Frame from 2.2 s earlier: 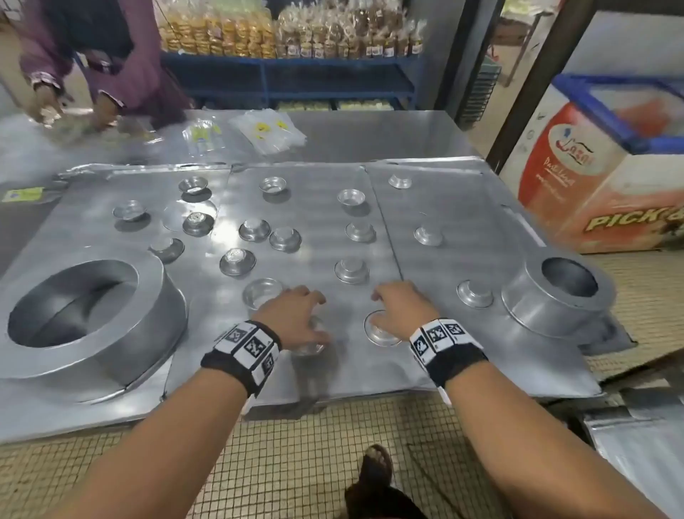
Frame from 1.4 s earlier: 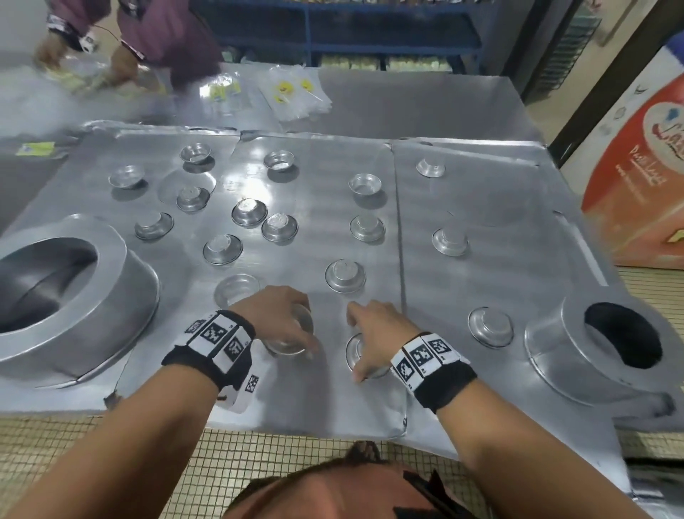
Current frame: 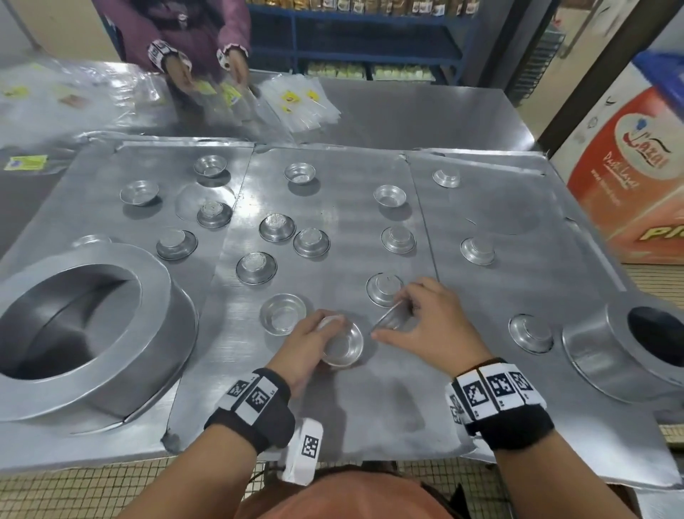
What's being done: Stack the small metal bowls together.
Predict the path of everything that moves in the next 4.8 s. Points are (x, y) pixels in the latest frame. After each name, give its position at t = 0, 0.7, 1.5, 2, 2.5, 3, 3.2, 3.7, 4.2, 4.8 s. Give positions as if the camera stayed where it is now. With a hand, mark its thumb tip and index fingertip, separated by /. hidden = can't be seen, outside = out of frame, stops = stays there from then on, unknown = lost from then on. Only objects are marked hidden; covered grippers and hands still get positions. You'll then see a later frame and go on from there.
small metal bowl: (340, 342) (328, 341) (319, 341) (311, 338) (294, 341) (249, 348) (236, 355) (227, 363) (279, 343) (365, 315)
small metal bowl: (393, 318) (327, 335) hidden hidden hidden hidden hidden hidden hidden hidden
small metal bowl: (385, 289) (385, 289) (381, 301) (354, 280) (288, 322) hidden hidden hidden hidden hidden
left hand: (344, 321)/(349, 323) (329, 340)/(337, 319) (322, 341)/(321, 319) (318, 326)/(318, 317) (297, 315)/(301, 307) (251, 347)/(252, 327) (241, 353)/(239, 335) (235, 343)/(236, 340) (283, 315)/(279, 313) (371, 319)/(368, 298)
right hand: (372, 338)/(394, 311) (333, 336)/(338, 301) (370, 314)/(384, 277) (337, 297)/(352, 258) (288, 343)/(299, 303) (278, 365)/(253, 310) (284, 317)/(273, 287) (299, 289)/(287, 293) (297, 297)/(284, 299) (412, 297)/(412, 298)

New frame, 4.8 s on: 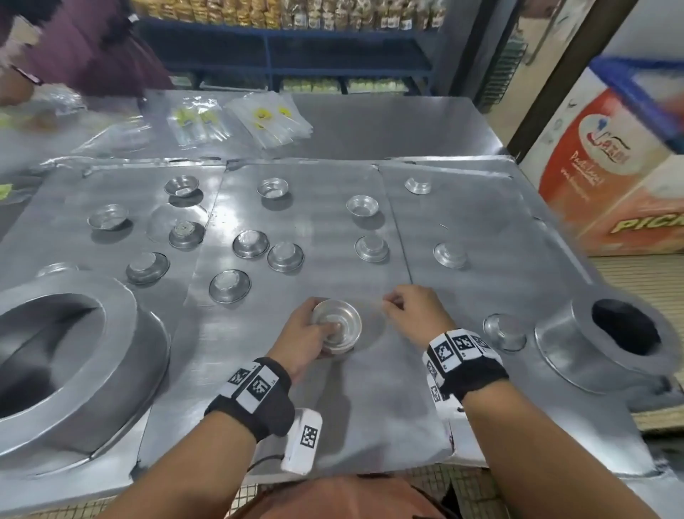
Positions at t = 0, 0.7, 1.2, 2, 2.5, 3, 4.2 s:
small metal bowl: (336, 327) (388, 328) (395, 332) (356, 318) (342, 314) (339, 314) (320, 334)
small metal bowl: (504, 332) (494, 333) (478, 310) (356, 313) hidden hidden hidden
small metal bowl: (450, 256) (450, 256) (450, 256) (450, 256) (443, 252) (446, 249) (317, 312)
left hand: (343, 330)/(340, 310) (390, 331)/(390, 314) (397, 330)/(399, 317) (355, 314)/(360, 303) (341, 311)/(340, 301) (337, 313)/(335, 302) (318, 314)/(321, 304)
right hand: (385, 305)/(386, 306) (498, 334)/(504, 336) (463, 323)/(481, 293) (375, 344)/(367, 285) (441, 267)/(442, 252) (440, 268)/(460, 249) (322, 342)/(318, 289)

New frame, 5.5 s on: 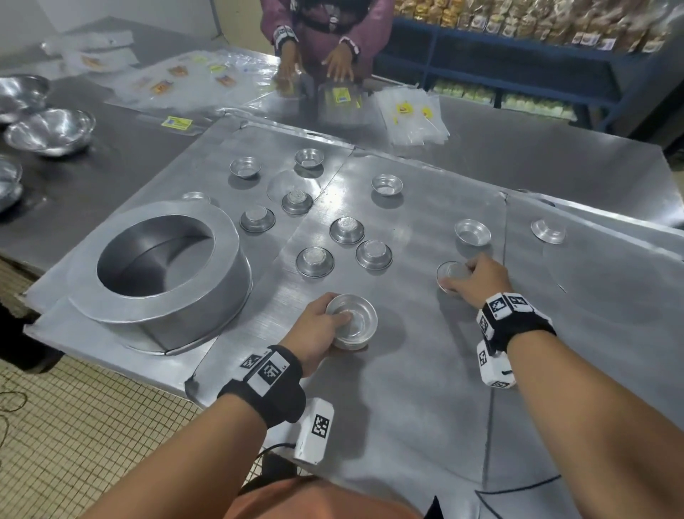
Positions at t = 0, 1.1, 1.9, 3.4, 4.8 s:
small metal bowl: (352, 322) (349, 315) (368, 267) (346, 275) (334, 245)
small metal bowl: (452, 276) (348, 306) hidden hidden hidden
small metal bowl: (472, 232) (472, 232) (471, 231) (346, 269) hidden
small metal bowl: (387, 185) (387, 185) (387, 185) (387, 185) (356, 188)
left hand: (349, 321)/(355, 309) (346, 313)/(358, 300) (365, 265)/(371, 255) (346, 276)/(350, 262) (325, 222)/(336, 230)
right hand: (443, 283)/(463, 278) (357, 341)/(362, 285) (482, 241)/(490, 245) (358, 244)/(362, 252) (374, 189)/(368, 180)

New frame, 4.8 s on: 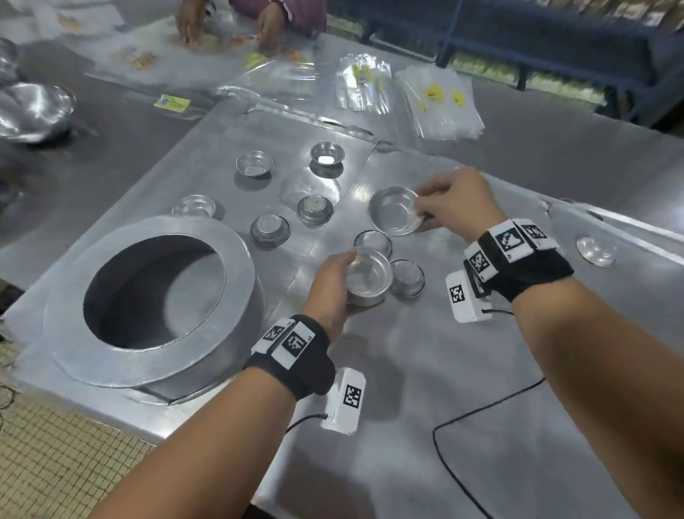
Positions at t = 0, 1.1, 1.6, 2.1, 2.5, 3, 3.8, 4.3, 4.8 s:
small metal bowl: (367, 277) (469, 403) (485, 461) (488, 471) stops
small metal bowl: (395, 211) (481, 405) hidden hidden hidden hidden hidden hidden hidden
small metal bowl: (337, 285) (337, 285) (337, 285) (337, 285) (337, 285) hidden hidden hidden (409, 340)
small metal bowl: (405, 278) (405, 278) (405, 278) (405, 278) (405, 278) (405, 278) (397, 271) (408, 317) (466, 329)
left hand: (359, 253)/(368, 258) (482, 410)/(486, 389) (483, 477)/(479, 464) (478, 481)/(478, 470) (479, 433)/(467, 428) (394, 311)/(382, 292) (350, 310)/(346, 282) (367, 297)/(354, 314) (406, 346)/(411, 327)
right hand: (418, 213)/(411, 202) (496, 418)/(496, 407) (512, 484)/(516, 473) (519, 504)/(514, 489) (531, 467)/(535, 464) (421, 318)/(436, 316) (383, 284)/(409, 264) (391, 327)/(416, 314) (442, 348)/(469, 303)

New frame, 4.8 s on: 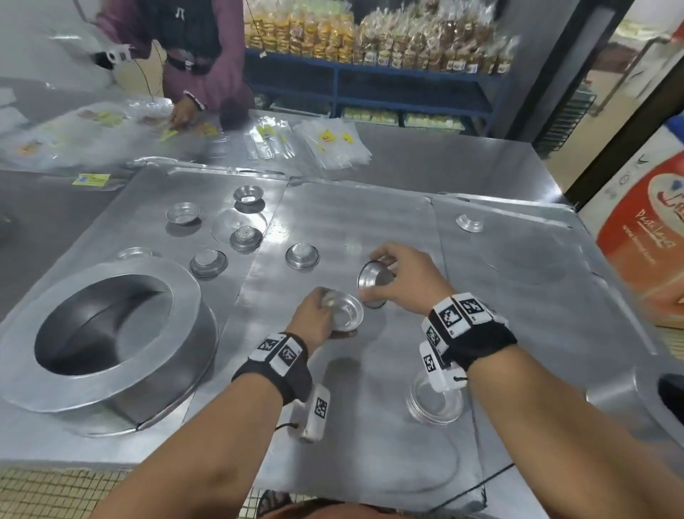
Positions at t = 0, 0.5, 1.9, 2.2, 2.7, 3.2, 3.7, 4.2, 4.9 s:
small metal bowl: (342, 311) (394, 317) (447, 243) (435, 247) (421, 255) (367, 262) (280, 243) (223, 243) (194, 261)
small metal bowl: (374, 281) (400, 303) hidden hidden hidden hidden hidden hidden hidden
small metal bowl: (469, 223) (469, 223) (470, 221) (463, 224) (461, 213) (376, 226) (280, 236) hidden hidden
left hand: (338, 313)/(340, 300) (396, 313)/(399, 305) (441, 244)/(445, 236) (427, 250)/(433, 240) (421, 247)/(420, 249) (350, 221)/(374, 238) (277, 249)/(282, 235) (219, 253)/(221, 230) (192, 267)/(193, 248)
right hand: (358, 296)/(371, 262) (394, 328)/(417, 300) (465, 233)/(478, 222) (457, 231)/(473, 220) (455, 223)/(465, 198) (365, 242)/(380, 209) (272, 259)/(280, 221) (275, 255)/(280, 231) (288, 263)/(304, 245)

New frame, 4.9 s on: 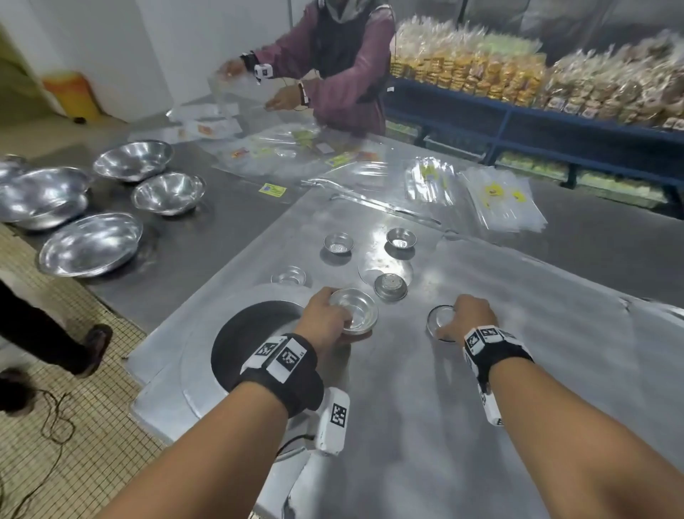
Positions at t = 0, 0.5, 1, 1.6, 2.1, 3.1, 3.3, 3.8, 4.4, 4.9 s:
small metal bowl: (353, 311) (333, 285) (299, 256) (286, 252) (294, 259) (301, 265) (306, 275) (311, 267) (297, 263) (287, 267)
small metal bowl: (442, 322) (376, 254) (320, 257) hidden hidden hidden hidden hidden hidden hidden
small metal bowl: (351, 302) (351, 302) (351, 302) (351, 302) (347, 297) (334, 235) (316, 250) (315, 265) hidden hidden
small metal bowl: (390, 286) (390, 286) (390, 286) (390, 286) (390, 286) hidden hidden hidden (387, 283) (362, 245)
left hand: (350, 318)/(354, 298) (330, 251)/(342, 265) (288, 264)/(306, 248) (277, 261)/(291, 242) (287, 265)/(297, 247) (299, 240)/(313, 252) (312, 234)/(328, 253) (309, 266)/(318, 256) (296, 264)/(304, 254) (288, 267)/(292, 258)
right hand: (435, 335)/(456, 318) (350, 269)/(370, 235) (294, 277)/(313, 238) (347, 286)/(346, 264) (334, 305)/(340, 288) (311, 251)/(338, 216) (301, 268)/(328, 240) (326, 286)/(330, 246) (374, 290)/(394, 281) (343, 252)/(364, 234)

